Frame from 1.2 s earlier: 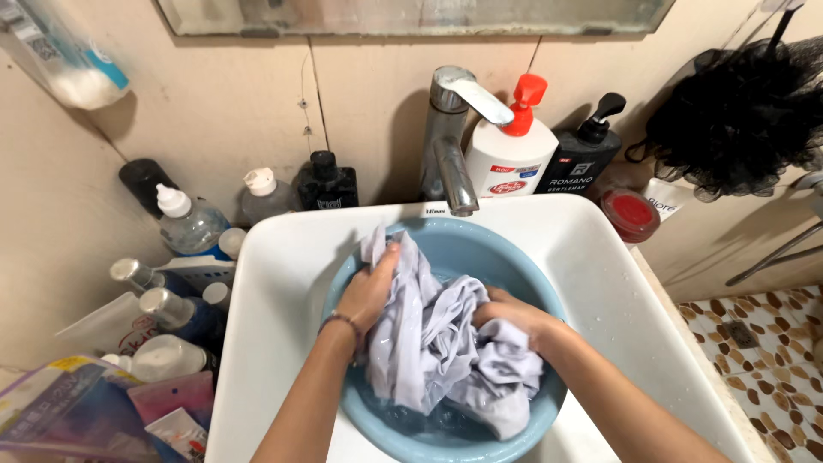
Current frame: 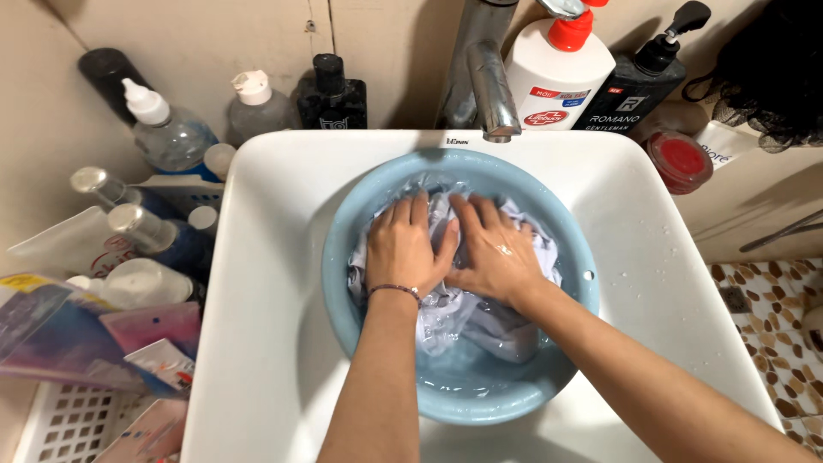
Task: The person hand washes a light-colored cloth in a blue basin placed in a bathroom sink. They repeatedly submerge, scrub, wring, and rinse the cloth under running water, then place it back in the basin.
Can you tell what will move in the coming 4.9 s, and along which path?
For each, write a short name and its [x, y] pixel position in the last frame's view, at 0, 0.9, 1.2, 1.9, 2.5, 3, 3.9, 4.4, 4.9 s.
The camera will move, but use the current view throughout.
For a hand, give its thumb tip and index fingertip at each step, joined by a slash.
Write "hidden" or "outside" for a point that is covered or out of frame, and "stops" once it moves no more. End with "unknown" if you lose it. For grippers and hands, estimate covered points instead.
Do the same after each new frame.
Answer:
light lavender cloth: [453, 286] [468, 286] [459, 290] [453, 273] [455, 297] [443, 279] [554, 191] [468, 293] [451, 288]
left hand: [450, 225]/[422, 200] [424, 191]/[416, 204] [402, 233]/[412, 208] [419, 248]/[434, 214] [418, 281]/[419, 245] [408, 182]/[436, 202] outside [440, 243]/[421, 226] [417, 229]/[415, 225]
right hand: [453, 276]/[461, 197] [500, 216]/[481, 222] [476, 238]/[479, 198] [468, 288]/[462, 213] [451, 248]/[458, 253] [479, 245]/[476, 203] [739, 8]/outside [491, 233]/[503, 202] [466, 237]/[470, 218]

